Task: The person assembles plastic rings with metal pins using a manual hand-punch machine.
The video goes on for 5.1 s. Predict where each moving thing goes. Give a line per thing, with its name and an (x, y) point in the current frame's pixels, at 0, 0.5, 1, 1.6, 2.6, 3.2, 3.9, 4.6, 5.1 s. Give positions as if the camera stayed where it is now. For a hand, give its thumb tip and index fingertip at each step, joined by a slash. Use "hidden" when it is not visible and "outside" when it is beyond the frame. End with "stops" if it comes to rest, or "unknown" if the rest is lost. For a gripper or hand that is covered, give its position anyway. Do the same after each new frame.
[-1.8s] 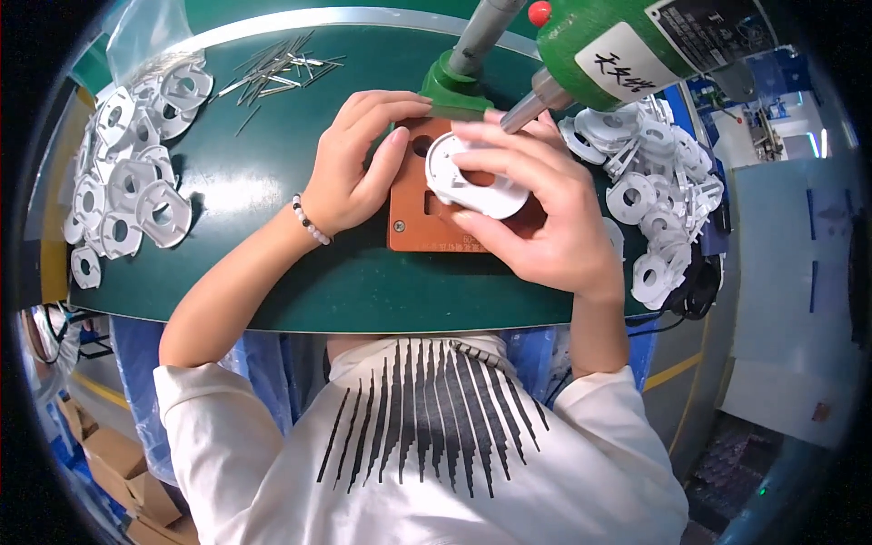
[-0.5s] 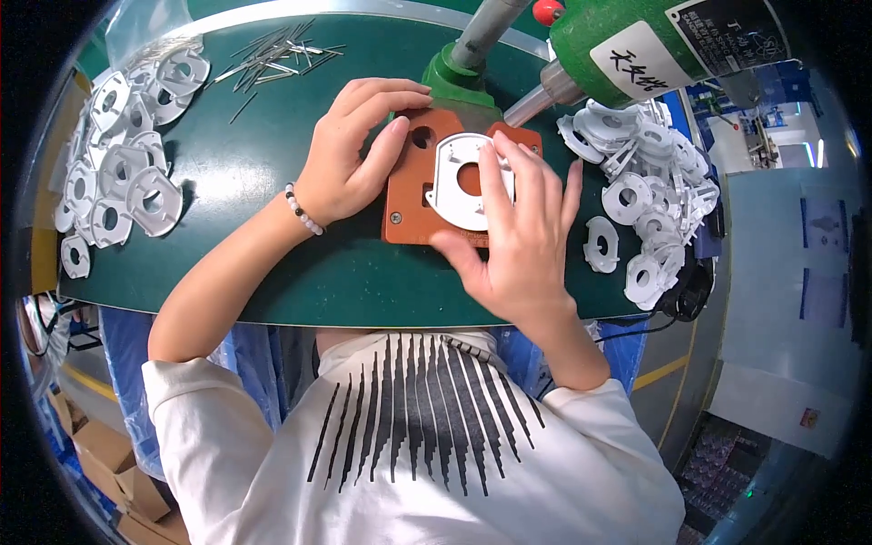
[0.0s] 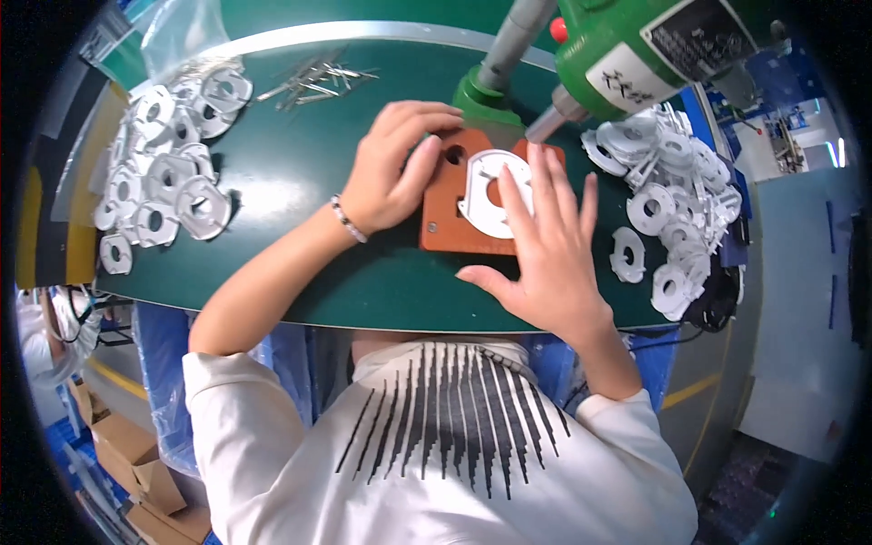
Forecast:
thin metal pin: hidden hidden hidden hidden (509, 140) (508, 151) (517, 155) (525, 151) (511, 148)
left hand: (432, 141)/(451, 122) (389, 126)/(391, 60) (279, 90)/(264, 65) (296, 96)/(292, 95) (483, 130)/(487, 123) (474, 138)/(484, 133) (489, 148)/(490, 136) (490, 153)/(490, 142) (455, 141)/(475, 122)
right hand: (462, 276)/(512, 173) outside/(341, 528) outside (557, 367)/(521, 379) (501, 230)/(504, 214) (505, 229)/(503, 211) (501, 230)/(505, 212) (531, 234)/(561, 196) (705, 209)/(713, 170)

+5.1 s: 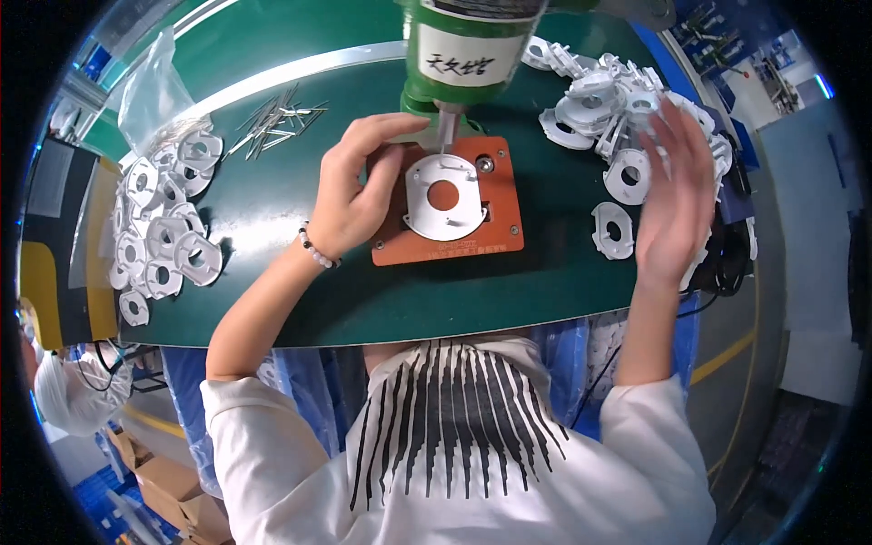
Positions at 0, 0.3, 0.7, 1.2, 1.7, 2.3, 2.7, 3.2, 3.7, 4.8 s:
white plastic ring: (443, 196) (450, 185) (467, 243) (456, 197) (460, 195) (453, 190) (451, 163) (217, 269) (126, 338) hidden
press lever with red knob: hidden hidden hidden (664, 205) hidden (494, 19) stops
left hand: (402, 154)/(418, 131) (385, 173)/(420, 156) (350, 204)/(378, 185) (390, 191)/(429, 175) (397, 190)/(430, 173) (442, 218)/(442, 140) (374, 188)/(354, 150) (374, 167)/(388, 142) (139, 322)/(122, 327) (333, 125)/(316, 80)
right hand: (679, 165)/(682, 119) outside unknown

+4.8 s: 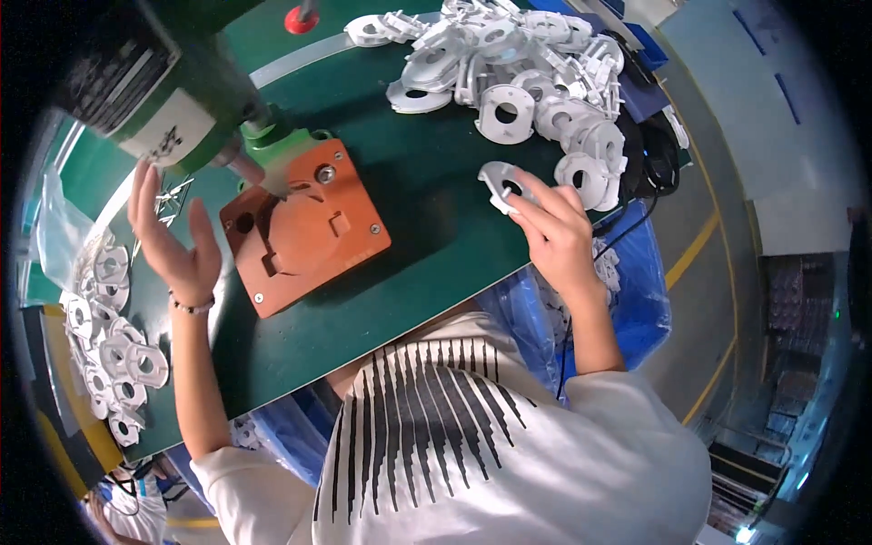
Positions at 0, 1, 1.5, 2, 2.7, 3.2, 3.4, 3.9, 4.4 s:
white plastic ring: (507, 187) (306, 209) (315, 208) (312, 217) (305, 220) (304, 220) (309, 219) (306, 212) (316, 211)
left hand: (191, 200)/(155, 172) (220, 215)/(168, 184) (221, 215)/(181, 177) (214, 211)/(185, 173) (146, 216)/(138, 199) stops
right hand: (516, 218)/(513, 200) (331, 223)/(327, 156) (301, 181)/(292, 175) (336, 274)/(311, 215) (354, 316)/(309, 225) (336, 295)/(293, 232) (347, 307)/(297, 245) (322, 266)/(284, 222) (334, 245)/(283, 196)

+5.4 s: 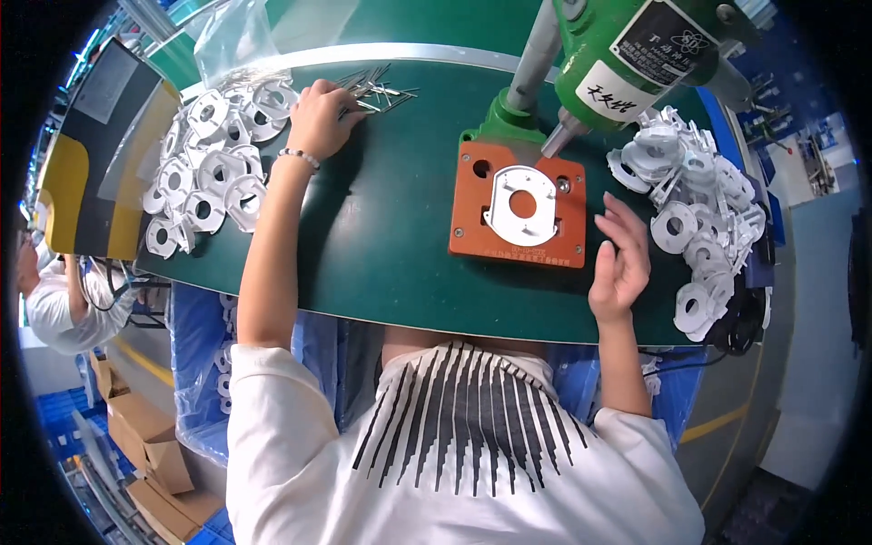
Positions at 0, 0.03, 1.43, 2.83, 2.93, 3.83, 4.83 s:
white plastic ring: (522, 206) (522, 206) (517, 201) (526, 185) (526, 185) (520, 202) hidden
thin metal pin: hidden hidden (477, 220) hidden hidden (511, 159) (528, 162)
left hand: (358, 116)/(355, 104) (355, 116)/(352, 105) (470, 179)/(492, 170) (571, 273)/(574, 246) (563, 269)/(558, 235) (504, 152)/(514, 136) (520, 165)/(525, 150)
right hand: (601, 242)/(597, 217) (600, 244)/(596, 220) (525, 272)/(532, 220) (540, 280)/(561, 254) (544, 273)/(560, 258) (519, 260)/(526, 232) unknown

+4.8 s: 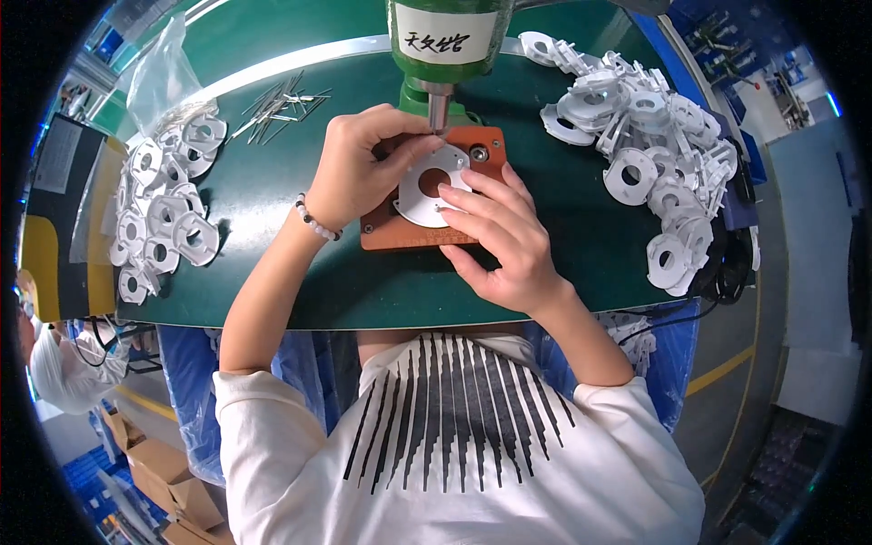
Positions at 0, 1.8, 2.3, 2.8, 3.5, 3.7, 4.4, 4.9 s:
white plastic ring: hidden (452, 175) (452, 175) (452, 175) (413, 170) (346, 140) (210, 190) hidden
white plastic ring: hidden hidden hidden hidden hidden hidden (508, 174) (466, 174)
press lever with red knob: hidden hidden (701, 246) outside (516, 4) (516, 4) hidden hidden
thin metal pin: (444, 139) (465, 132) hidden hidden hidden hidden hidden hidden
left hand: (432, 144)/(433, 127) (412, 126)/(437, 100) (403, 143)/(428, 120) (378, 151)/(404, 134) (400, 158)/(397, 122) (327, 127)/(322, 98) (195, 177)/(206, 152) (220, 163)/(194, 145)

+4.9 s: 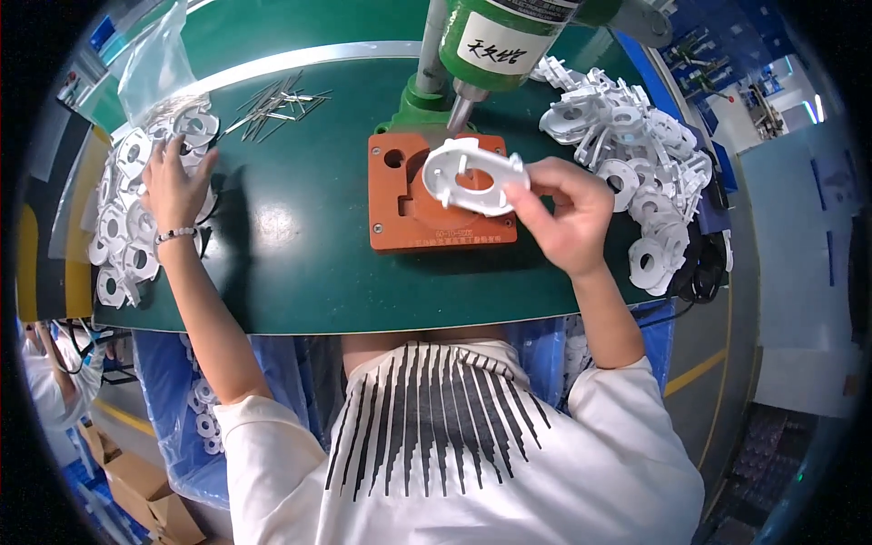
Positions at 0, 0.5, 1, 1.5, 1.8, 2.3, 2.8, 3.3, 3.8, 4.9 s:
white plastic ring: (474, 178) (465, 172) (452, 189) (444, 183) (446, 184) (443, 188) (443, 188) (444, 189) (443, 187) hidden
thin metal pin: hidden hidden hidden hidden hidden hidden (228, 130) (433, 135) (432, 131) (439, 153)
left hand: (209, 160)/(182, 139) (240, 119)/(230, 106) (238, 119)/(234, 107) (236, 119)/(234, 107) (236, 121)/(243, 106) (267, 133)/(263, 127) (306, 96)/(305, 87) (410, 133)/(429, 123) (417, 131)/(432, 114) (436, 137)/(436, 128)
right hand: (507, 188)/(506, 178) (505, 175)/(496, 165) (487, 205)/(455, 196) (449, 225)/(448, 195) (427, 262)/(413, 204) (455, 280)/(451, 236) (497, 262)/(489, 249) (474, 222)/(470, 198) (467, 225)/(465, 202) unknown

